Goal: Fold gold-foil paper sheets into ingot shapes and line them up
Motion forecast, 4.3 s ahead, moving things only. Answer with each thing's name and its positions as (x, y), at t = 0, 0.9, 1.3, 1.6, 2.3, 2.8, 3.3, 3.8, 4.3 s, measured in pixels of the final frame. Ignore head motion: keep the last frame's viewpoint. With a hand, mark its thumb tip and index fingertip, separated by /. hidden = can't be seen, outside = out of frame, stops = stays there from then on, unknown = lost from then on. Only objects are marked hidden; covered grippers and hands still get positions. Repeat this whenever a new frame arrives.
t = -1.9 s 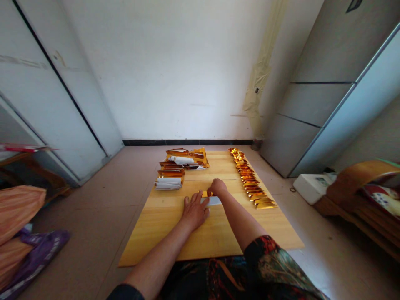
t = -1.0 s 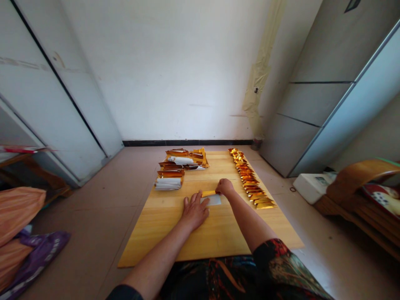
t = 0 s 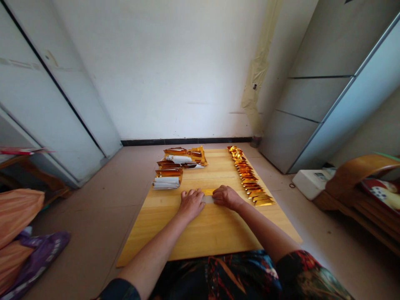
left hand: (203, 202)/(204, 196) (202, 201)/(205, 198) (200, 199)/(205, 198) (199, 199)/(205, 198) (206, 207)/(208, 205) (207, 209)/(208, 204) (206, 210)/(209, 204) (206, 205)/(208, 206) (205, 205)/(208, 204)

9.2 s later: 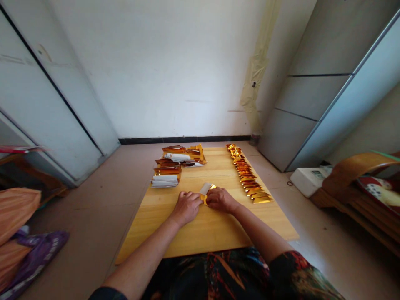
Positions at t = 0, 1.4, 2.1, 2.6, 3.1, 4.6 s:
right hand: (209, 203)/(208, 205) (207, 197)/(208, 200) (208, 195)/(209, 198) (207, 194)/(208, 197) (208, 195)/(209, 197) (215, 196)/(210, 196)

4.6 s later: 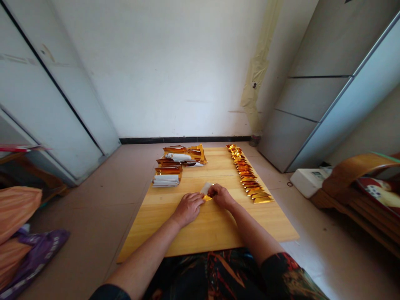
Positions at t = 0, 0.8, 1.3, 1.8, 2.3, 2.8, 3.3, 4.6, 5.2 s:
left hand: (197, 206)/(206, 203) (200, 197)/(203, 199) (199, 200)/(202, 201) (203, 200)/(204, 199) (204, 199)/(206, 199) (202, 200)/(205, 199) stops
right hand: (215, 196)/(211, 196) (209, 201)/(208, 203) (214, 204)/(211, 204) (213, 199)/(214, 203) (213, 196)/(214, 199) (214, 197)/(212, 199) (212, 192)/(213, 195) stops

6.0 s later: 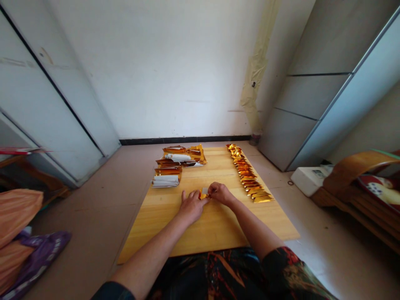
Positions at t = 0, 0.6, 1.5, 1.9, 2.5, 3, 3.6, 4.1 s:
left hand: (202, 203)/(209, 200) (203, 205)/(207, 204) (203, 201)/(203, 200) (202, 200)/(203, 193) (200, 201)/(205, 198) stops
right hand: (214, 195)/(210, 194) (214, 195)/(210, 195) (210, 193)/(210, 194) (210, 193)/(210, 194) (209, 194)/(208, 195) (219, 198)/(213, 194) (210, 202)/(207, 203) (216, 200)/(210, 197)

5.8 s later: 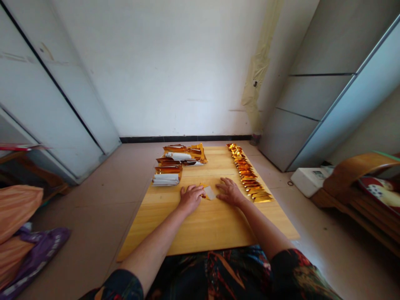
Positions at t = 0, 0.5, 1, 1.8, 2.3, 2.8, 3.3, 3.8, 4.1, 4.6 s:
right hand: (217, 197)/(215, 186) (212, 193)/(212, 182) (209, 191)/(207, 186) (218, 193)/(210, 193) (215, 196)/(210, 195) (211, 194)/(209, 195) (214, 194)/(209, 195) (213, 193)/(210, 194) stops

